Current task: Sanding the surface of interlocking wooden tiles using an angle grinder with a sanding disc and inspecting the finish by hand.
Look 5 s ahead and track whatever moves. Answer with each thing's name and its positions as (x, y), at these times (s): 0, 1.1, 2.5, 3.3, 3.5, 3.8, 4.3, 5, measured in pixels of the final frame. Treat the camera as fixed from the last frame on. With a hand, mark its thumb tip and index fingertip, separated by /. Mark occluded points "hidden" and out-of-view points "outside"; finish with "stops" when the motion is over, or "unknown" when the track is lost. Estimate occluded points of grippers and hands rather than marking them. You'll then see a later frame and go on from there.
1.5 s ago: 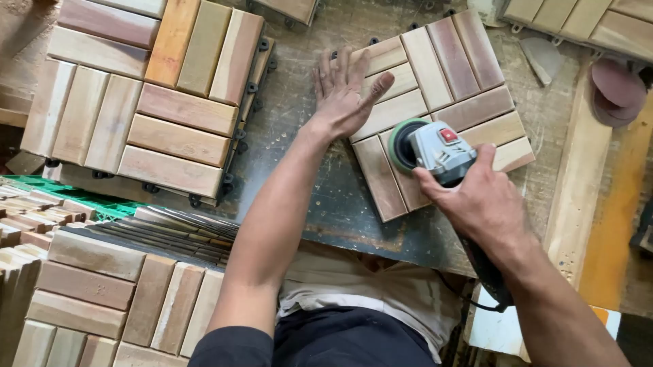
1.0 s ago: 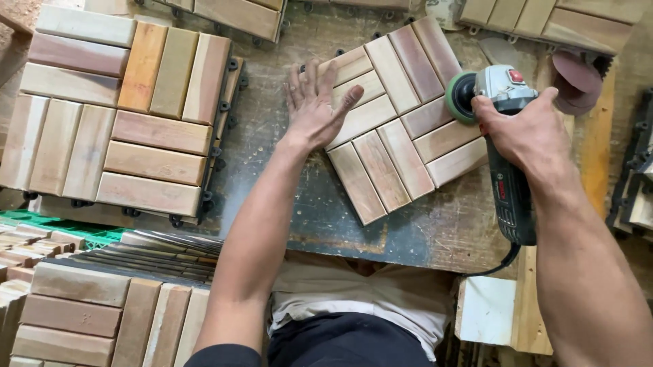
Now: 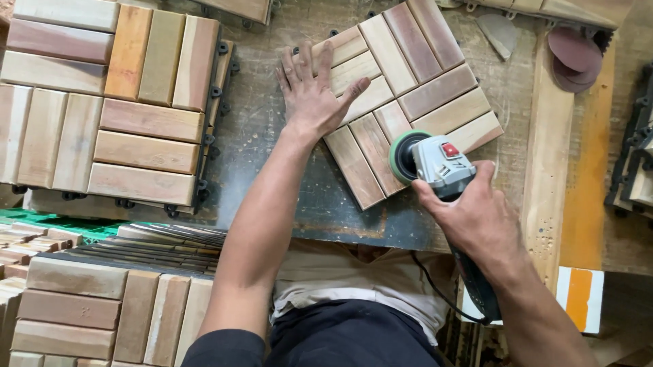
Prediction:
angle grinder with sanding disc: (459, 216) (528, 196) (507, 159) (461, 189) (458, 205) (458, 177) (474, 120) (385, 170)
wooden slat deck tile: (396, 100) (390, 101) (383, 155) (387, 155) (385, 153) (388, 153) (384, 154) (374, 155)
left hand: (365, 80)/(325, 40) (390, 50)/(337, 23) (408, 144)/(399, 99) (367, 146)/(344, 105) (356, 134)/(332, 98) (348, 152)/(318, 117) (346, 152)/(315, 116) (309, 139)/(275, 112)
right hand: (418, 183)/(472, 176) (503, 150)/(567, 150) (480, 112)/(538, 104) (426, 163)/(470, 140) (423, 182)/(465, 156) (420, 149)/(467, 125) (439, 74)/(495, 70) (341, 153)/(388, 119)

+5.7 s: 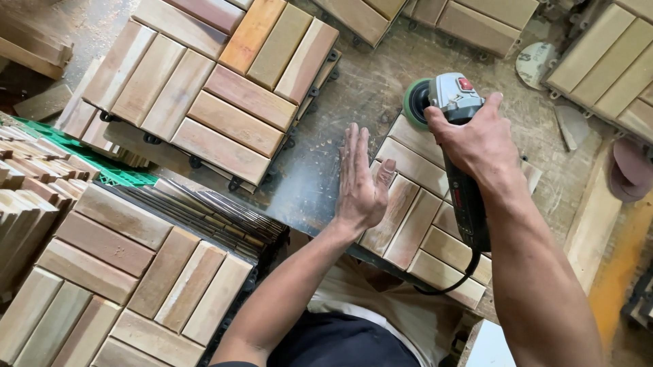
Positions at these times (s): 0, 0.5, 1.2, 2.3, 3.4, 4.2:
angle grinder with sanding disc: (459, 153) (438, 193) (553, 216) (543, 300) (529, 187) (556, 226)
wooden slat deck tile: (446, 200) (459, 203) (454, 201) (456, 199) (461, 196) (461, 201)
left hand: (394, 162)/(364, 127) (399, 170)/(360, 128) (446, 170)/(435, 120) (466, 145)/(466, 115) (462, 129)/(456, 94) (466, 129)/(456, 99)
right hand: (428, 111)/(489, 105) (406, 155)/(454, 144) (541, 165)/(588, 179) (526, 260)/(569, 266) (517, 134)/(566, 149) (546, 176)/(609, 186)

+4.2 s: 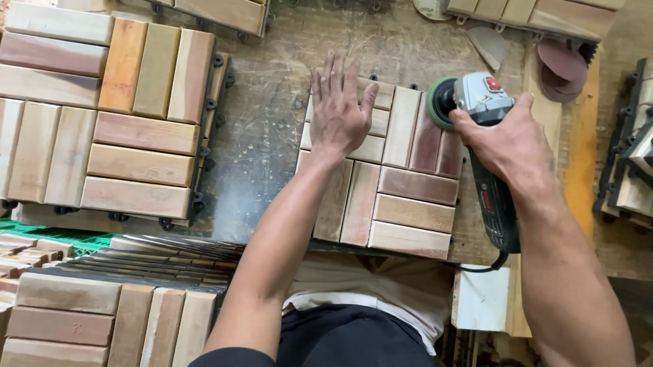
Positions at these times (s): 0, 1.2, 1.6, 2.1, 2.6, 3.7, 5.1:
angle grinder with sanding disc: (487, 155) (463, 258) (417, 266) (456, 288) (471, 306) (365, 227) (479, 219)
wooden slat deck tile: (381, 164) (378, 164) (378, 164) (377, 165) (378, 165) (360, 174) (378, 167)
left hand: (374, 87)/(357, 60) (380, 95)/(362, 74) (379, 94)/(366, 73) (380, 95)/(366, 73) (387, 99)/(370, 73) (234, 149)/(227, 118) (372, 166)/(352, 118)
right hand: (457, 110)/(525, 97) (429, 234)/(479, 216) (381, 259)/(431, 219) (421, 274)/(472, 246) (437, 298)/(492, 273) (323, 224)/(367, 183) (441, 187)/(497, 174)

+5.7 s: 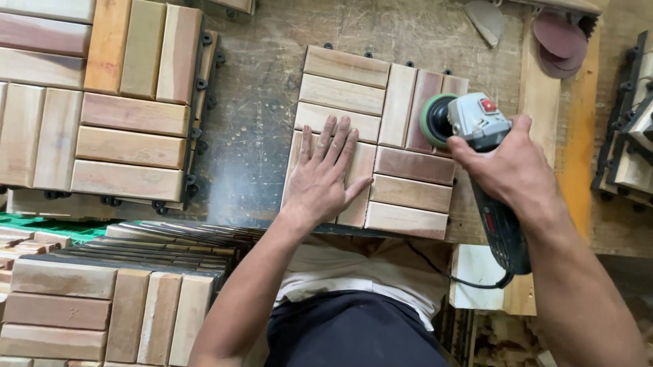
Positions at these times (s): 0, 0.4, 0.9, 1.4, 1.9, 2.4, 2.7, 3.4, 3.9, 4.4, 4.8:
angle grinder with sanding disc: (488, 173) (518, 151) (557, 174) (521, 176) (501, 170) (511, 134) (505, 139) (519, 130) (521, 117) stops
left hand: (372, 181)/(357, 128) (372, 180)/(358, 128) (371, 179)/(358, 127) (371, 181)/(355, 135) (370, 179)/(356, 136) (372, 177)/(358, 134) (371, 178)/(358, 134) (374, 179)/(359, 137) (375, 175)/(359, 132) (348, 240)/(299, 169) (338, 231)/(285, 166)
right hand: (451, 138)/(508, 127) (504, 102)/(514, 109) (588, 148)/(553, 138) (568, 163)/(493, 131) (536, 155)/(487, 141) (547, 145)/(480, 121) (529, 154)/(476, 133) (505, 176)/(493, 168) (488, 161)/(508, 154) (449, 203)/(492, 165) (415, 240)/(441, 187)

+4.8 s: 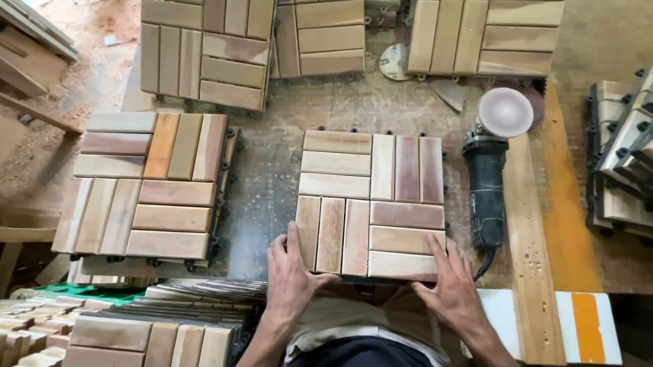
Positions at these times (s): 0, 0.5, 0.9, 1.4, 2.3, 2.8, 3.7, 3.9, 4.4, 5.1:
wooden slat deck tile: (370, 200) (378, 163) (375, 151) (368, 157) (371, 181) stops
left hand: (340, 278)/(290, 222) (332, 226)/(283, 178) (332, 207)/(282, 169) (336, 208)/(292, 191) (365, 157)/(363, 132) (341, 136)/(318, 113) (388, 235)/(374, 196) (371, 240)/(347, 203) (370, 200)/(351, 164) (361, 197)/(313, 169)
right hand: (413, 285)/(430, 233) (455, 234)/(479, 191) (441, 219)/(469, 176) (410, 197)/(441, 188) (368, 158)/(368, 128) (370, 121)/(394, 100) (382, 233)/(393, 197) (401, 243)/(421, 209) (401, 242)/(431, 211) (459, 172)/(454, 159)

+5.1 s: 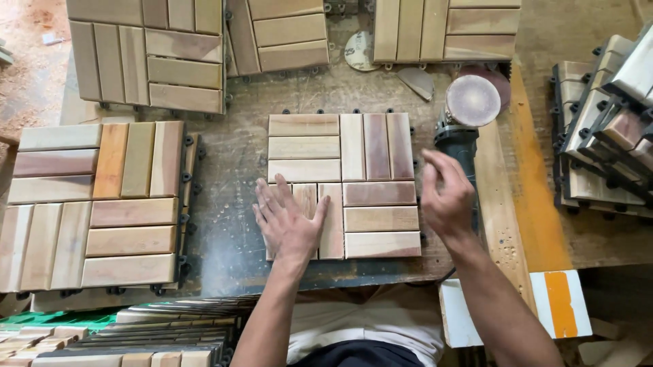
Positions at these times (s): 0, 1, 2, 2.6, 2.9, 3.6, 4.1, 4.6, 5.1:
folded piece of sandpaper: (418, 83) (349, 127) (353, 195) (355, 263) (365, 268) (350, 135) (359, 232) (363, 291) (390, 149)
left hand: (332, 199)/(278, 176) (324, 188)/(282, 174) (329, 172)/(291, 157) (332, 175)/(293, 160) (335, 174)/(296, 154) (347, 161)/(305, 139) (343, 160)/(300, 139) (343, 161)/(301, 140) (341, 226)/(286, 203)
right hand: (427, 165)/(421, 153) (353, 111)/(362, 111) (347, 178)/(347, 173) (351, 247)/(353, 241) (367, 254)/(369, 240) (345, 114)/(352, 119) (354, 211)/(359, 209) (360, 269)/(361, 263) (390, 136)/(395, 132)

